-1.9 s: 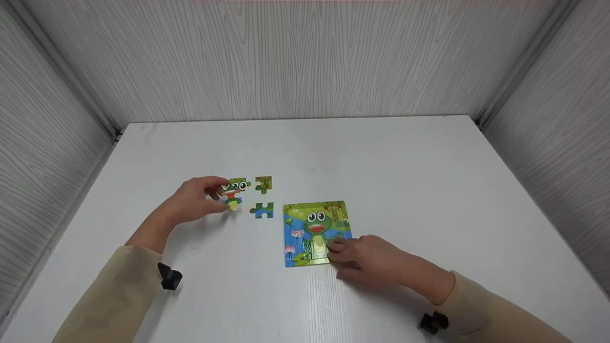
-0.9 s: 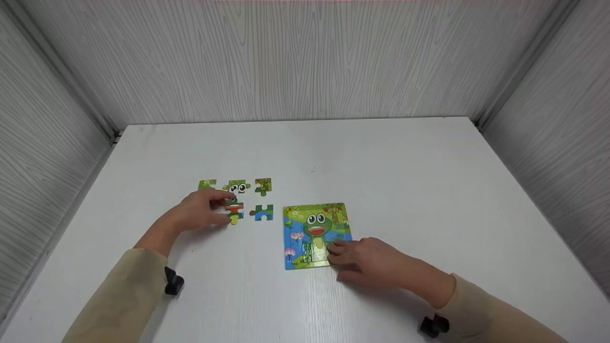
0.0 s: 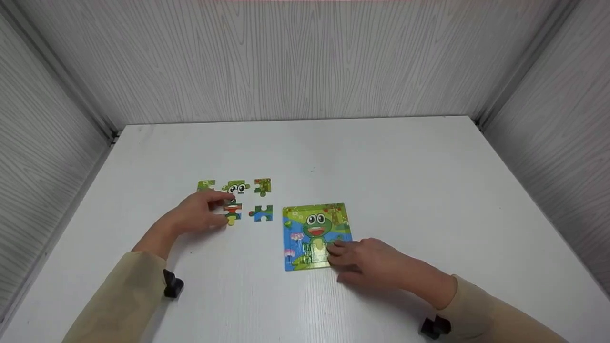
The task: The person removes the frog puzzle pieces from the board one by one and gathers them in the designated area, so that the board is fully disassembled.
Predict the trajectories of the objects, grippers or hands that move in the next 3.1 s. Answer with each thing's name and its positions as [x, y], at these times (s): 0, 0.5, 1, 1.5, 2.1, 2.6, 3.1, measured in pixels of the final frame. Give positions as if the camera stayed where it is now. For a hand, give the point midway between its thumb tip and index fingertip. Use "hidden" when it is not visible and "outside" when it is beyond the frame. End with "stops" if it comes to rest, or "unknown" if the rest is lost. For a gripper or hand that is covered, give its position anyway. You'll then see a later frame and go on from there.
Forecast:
left hand: [227, 205] [227, 204] [253, 195] [300, 223] [303, 233] stops
right hand: [329, 265] [328, 265] [328, 265] [328, 265] [328, 265] [329, 262] [315, 268]

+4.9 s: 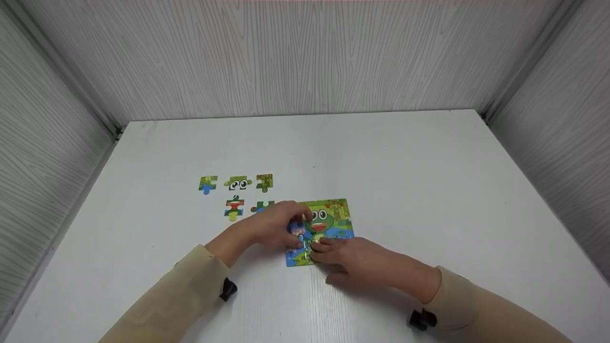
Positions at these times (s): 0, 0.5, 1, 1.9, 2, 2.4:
blue edge puzzle piece with pink lotus: [300, 230] [300, 228] [299, 227] [294, 215] [290, 213] [280, 209]
left hand: [303, 228] [302, 228] [298, 223] [290, 212] [287, 210] [274, 208]

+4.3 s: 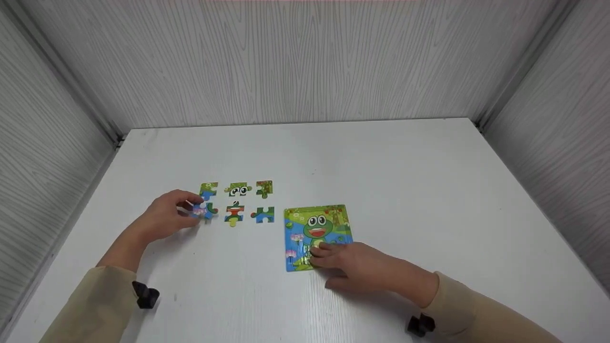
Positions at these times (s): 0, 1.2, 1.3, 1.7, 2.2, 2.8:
left hand: [198, 207] [197, 209] [197, 209] [198, 209] [198, 208] [213, 198]

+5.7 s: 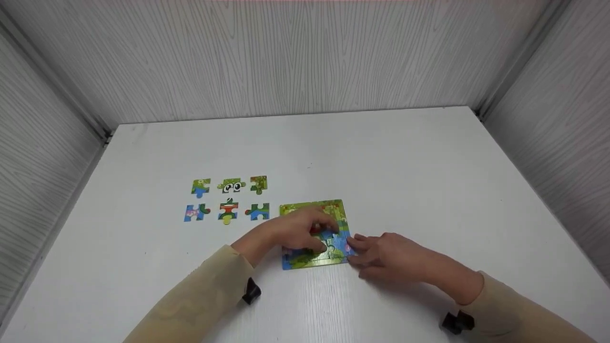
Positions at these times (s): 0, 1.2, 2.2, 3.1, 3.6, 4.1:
blue corner puzzle piece with green lily pad: [337, 246] [339, 244] [338, 244] [337, 241] [337, 239] [331, 232]

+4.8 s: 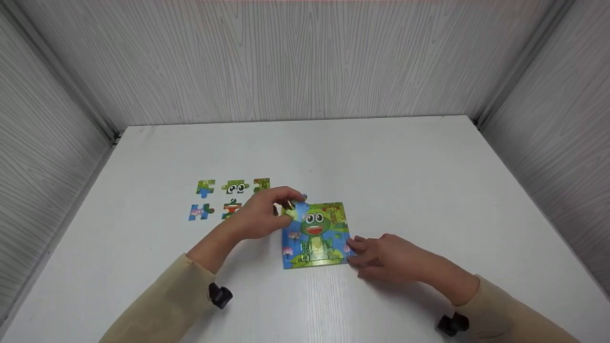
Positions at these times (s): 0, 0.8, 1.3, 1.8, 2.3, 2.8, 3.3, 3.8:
blue corner puzzle piece with green lily pad: [296, 212] [263, 229] [261, 235] [261, 237] [262, 240] stops
left hand: [295, 206] [261, 227] [258, 232] stops

